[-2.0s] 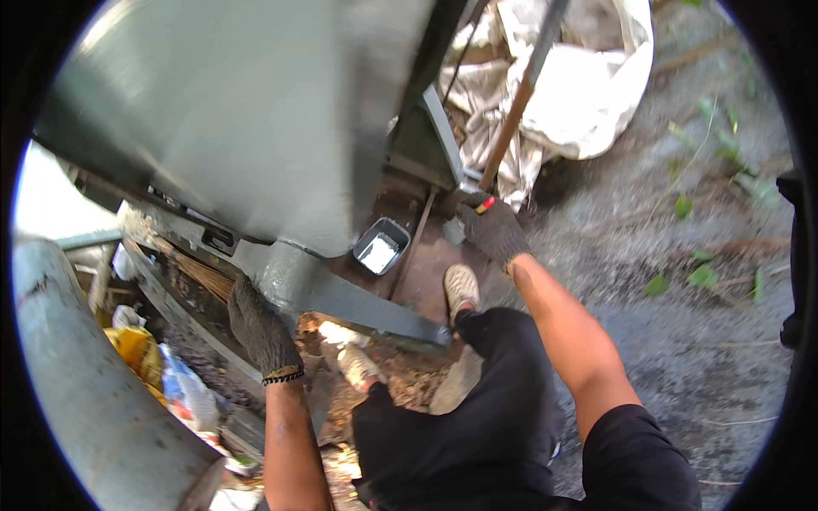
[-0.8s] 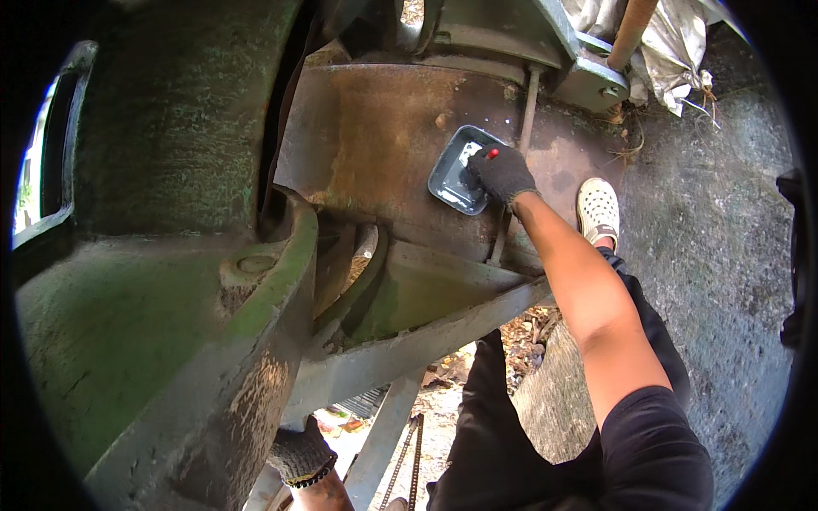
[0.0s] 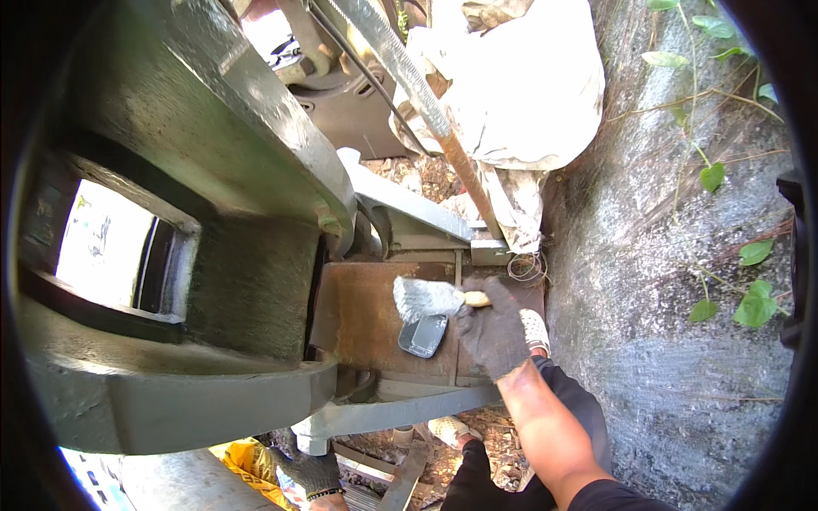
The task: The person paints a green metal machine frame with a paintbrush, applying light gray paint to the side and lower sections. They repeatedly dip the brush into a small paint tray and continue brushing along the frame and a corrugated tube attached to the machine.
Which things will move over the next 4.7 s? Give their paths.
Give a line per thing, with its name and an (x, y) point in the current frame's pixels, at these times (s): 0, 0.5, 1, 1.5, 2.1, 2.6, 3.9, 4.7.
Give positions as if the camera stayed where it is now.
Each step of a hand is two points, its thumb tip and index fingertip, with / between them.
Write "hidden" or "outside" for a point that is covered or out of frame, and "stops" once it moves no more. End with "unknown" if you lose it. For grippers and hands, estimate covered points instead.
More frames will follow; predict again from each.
paintbrush with red-tipped wooden handle: (463, 299) (517, 267) (498, 291) (480, 248) (507, 132) (510, 89) outside (490, 113)
left hand: (270, 445)/(286, 418) (261, 466)/(289, 434) (255, 481)/(285, 444) (392, 510)/(390, 508) (389, 481)/(391, 484) (413, 460)/(411, 455) (418, 459)/(416, 453) (428, 460)/(429, 457)
right hand: (491, 279)/(474, 285) (541, 272)/(519, 264) (524, 296)/(500, 290) (514, 248)/(495, 233) (527, 115)/(512, 119) (533, 81)/(516, 84) outside (518, 94)/(502, 103)

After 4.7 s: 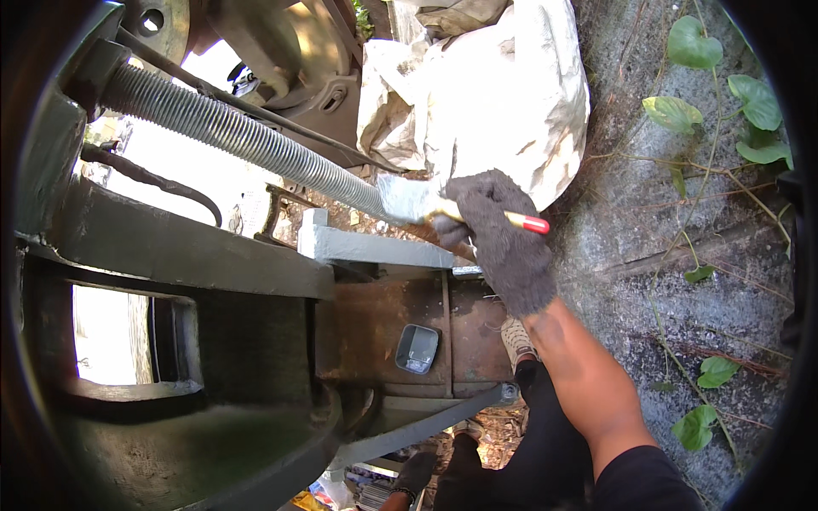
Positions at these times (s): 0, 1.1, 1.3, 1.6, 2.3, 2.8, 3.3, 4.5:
paintbrush with red-tipped wooden handle: (447, 208) (463, 249) (465, 206) (474, 204) (476, 200) (388, 246) (386, 260) (380, 251)
left hand: (433, 463)/(434, 459) (445, 456)/(446, 455) (443, 457)/(443, 456) (445, 462)/(448, 458) (448, 461)/(451, 457) (460, 466)/(461, 466) (466, 475)/(462, 469) (462, 483)/(463, 482)
right hand: (479, 182)/(462, 188) (481, 212)/(466, 218) (489, 207)/(473, 209) (498, 205)/(481, 201) (498, 197)/(489, 191) (394, 308)/(393, 299) (370, 307)/(373, 294) (387, 285)/(385, 278)

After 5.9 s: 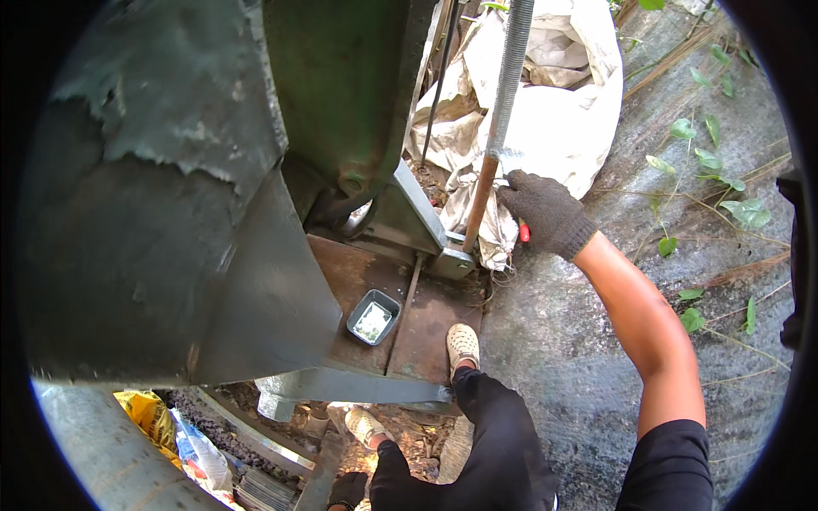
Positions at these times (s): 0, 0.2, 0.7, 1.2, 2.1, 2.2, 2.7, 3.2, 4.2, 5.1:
paintbrush with red-tipped wooden handle: (506, 181) (508, 176) (500, 174) (543, 169) (485, 175) (459, 172) (477, 145) (462, 140) (477, 130) (474, 109)
right hand: (517, 217)/(508, 202) (519, 208)/(512, 194) (507, 204)/(491, 190) (548, 192)/(538, 176) (493, 210)/(472, 190) (466, 208)/(450, 194) (456, 175)/(458, 170) (447, 180)/(444, 175) (442, 159)/(441, 153) (446, 150)/(440, 137)

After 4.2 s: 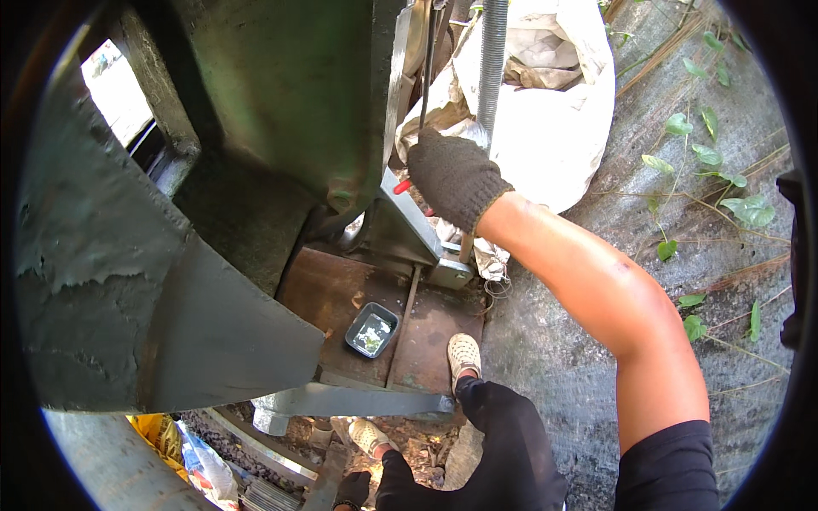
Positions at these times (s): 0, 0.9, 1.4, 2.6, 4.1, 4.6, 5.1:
paintbrush with red-tipped wooden handle: (460, 141) (456, 119) (453, 140) (497, 172) (468, 286) (568, 125) (528, 201)
left hand: (362, 482)/(363, 481) (361, 482)/(361, 479) (365, 478)/(364, 476) (361, 482)/(362, 480) (340, 475)/(340, 473) (356, 464)/(358, 457) (386, 440)/(383, 437)
right hand: (425, 173)/(425, 167) (429, 164)/(422, 150) (417, 174)/(413, 169) (479, 198)/(475, 185) (464, 285)/(467, 275) (583, 115)/(566, 119) (547, 194)/(533, 195)

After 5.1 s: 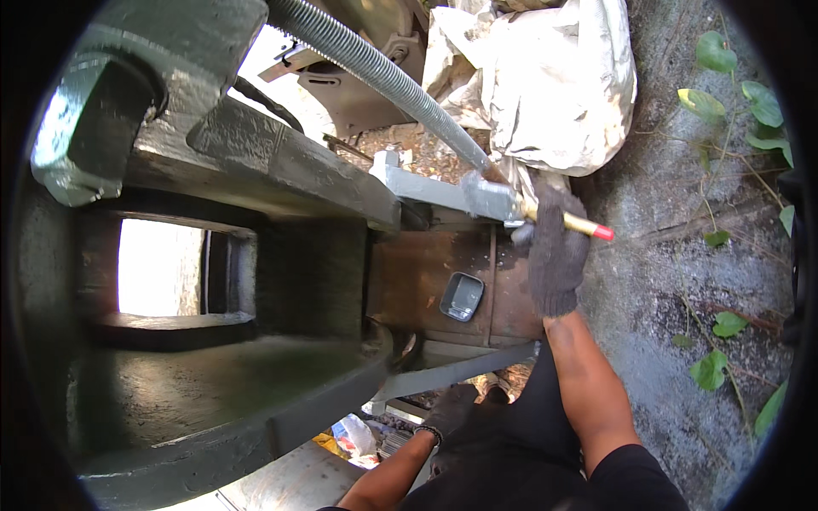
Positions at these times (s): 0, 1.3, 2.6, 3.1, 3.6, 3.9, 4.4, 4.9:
paintbrush with red-tipped wooden handle: (529, 210) (517, 122) (505, 126) (502, 118) (509, 126) (505, 115) (521, 145) (544, 160)
left hand: (469, 400)/(469, 397) (513, 274)/(507, 285) (470, 263)/(458, 261) (468, 239)/(459, 236) (474, 267)/(462, 272) (468, 288)/(452, 292) (474, 291)/(460, 297) (472, 319)/(456, 317)
right hand: (547, 198)/(538, 194) (515, 104)/(510, 115) (505, 113)/(503, 122) (499, 110)/(496, 117) (506, 111)/(506, 121) (506, 106)/(503, 114) (524, 133)/(520, 139) (548, 146)/(542, 150)

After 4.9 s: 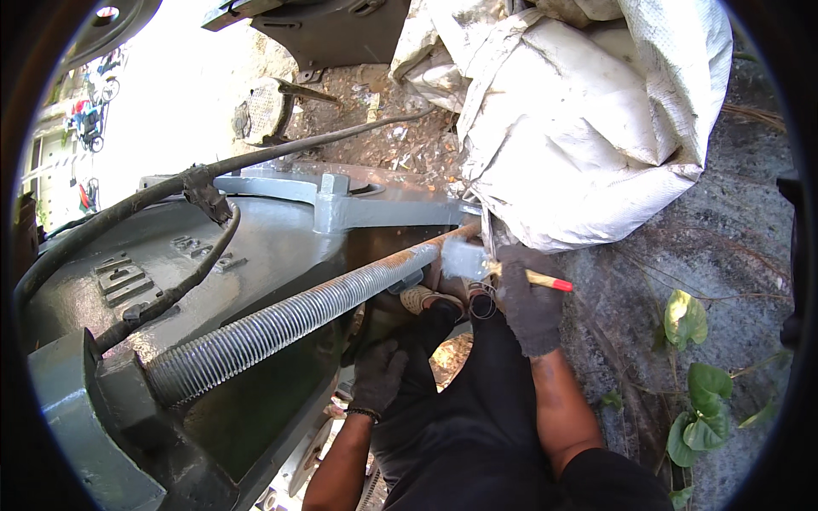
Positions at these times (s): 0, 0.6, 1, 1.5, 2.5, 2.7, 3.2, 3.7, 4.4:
paintbrush with red-tipped wooden handle: (496, 268) (484, 259) (493, 280) (482, 230) (487, 257) (500, 239) (485, 207) (484, 212) (468, 253)
right hand: (507, 255)/(500, 248) (499, 259)/(491, 253) (506, 276)/(494, 271) (487, 227)/(479, 221) (487, 252)/(486, 244) (499, 233)/(496, 222) (479, 208)/(471, 198) (482, 222)/(481, 210) (475, 236)/(467, 241)

